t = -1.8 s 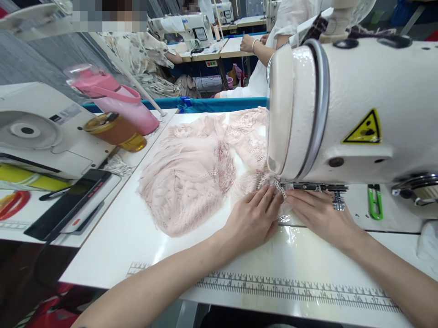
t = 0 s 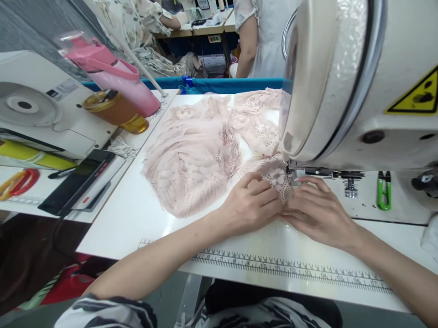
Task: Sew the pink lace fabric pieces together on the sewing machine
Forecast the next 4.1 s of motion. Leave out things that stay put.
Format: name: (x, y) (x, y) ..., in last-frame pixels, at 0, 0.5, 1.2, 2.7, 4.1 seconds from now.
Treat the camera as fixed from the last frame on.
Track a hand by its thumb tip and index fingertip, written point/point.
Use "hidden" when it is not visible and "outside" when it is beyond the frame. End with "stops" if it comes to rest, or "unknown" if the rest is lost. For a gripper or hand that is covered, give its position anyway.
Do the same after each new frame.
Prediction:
pink lace fabric piece: (270, 177) (266, 172) stops
left hand: (283, 207)/(271, 208) (274, 210)/(289, 184) (274, 208)/(289, 186) (281, 203)/(292, 180) (278, 195)/(283, 179)
right hand: (287, 213)/(287, 213) (297, 211)/(285, 211) (288, 208)/(282, 212) (311, 193)/(298, 196) (305, 191)/(288, 191)

